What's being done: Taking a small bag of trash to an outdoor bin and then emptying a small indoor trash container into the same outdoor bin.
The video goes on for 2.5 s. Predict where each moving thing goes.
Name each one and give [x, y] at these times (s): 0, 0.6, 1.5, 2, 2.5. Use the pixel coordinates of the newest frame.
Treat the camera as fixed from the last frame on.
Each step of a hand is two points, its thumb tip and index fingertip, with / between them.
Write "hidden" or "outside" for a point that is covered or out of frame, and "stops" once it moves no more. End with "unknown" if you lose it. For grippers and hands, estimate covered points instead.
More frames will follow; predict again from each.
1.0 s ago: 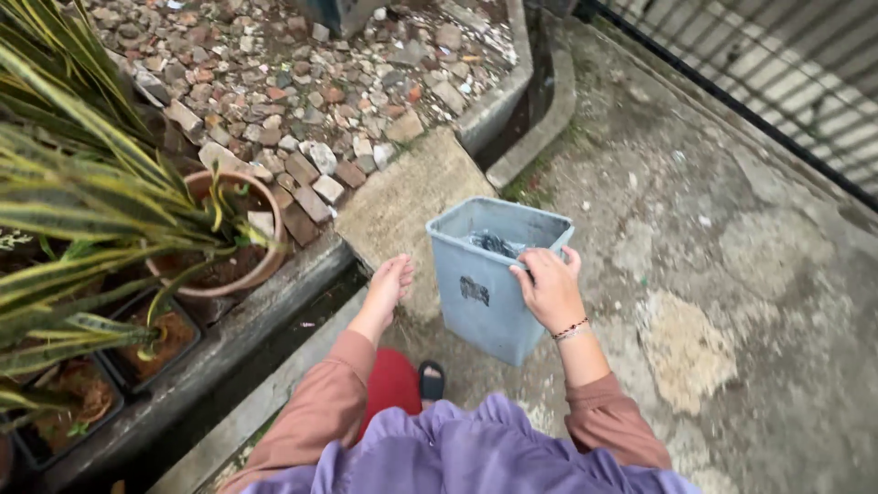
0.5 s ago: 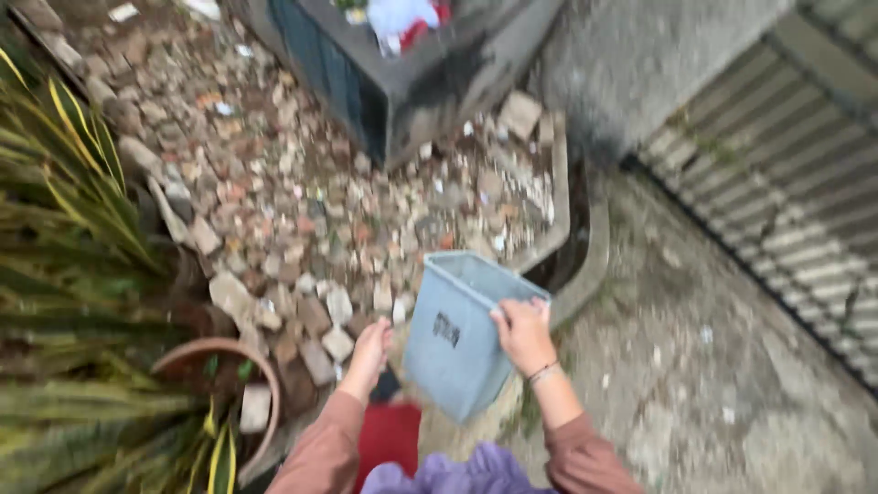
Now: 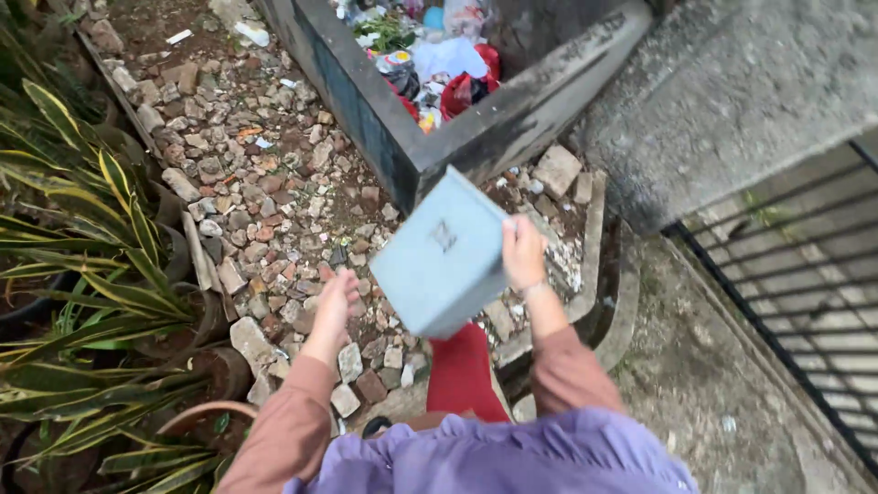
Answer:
small blue-gray plastic trash can: [442, 255] outside outside outside outside
left hand: [343, 272]/[355, 274] [383, 129]/[393, 137] [394, 105]/[404, 114] [396, 110]/[405, 118] [383, 121]/[394, 126]
right hand: [507, 221]/[508, 224] [505, 16]/[491, 11] outside [496, 9]/[481, 2] outside

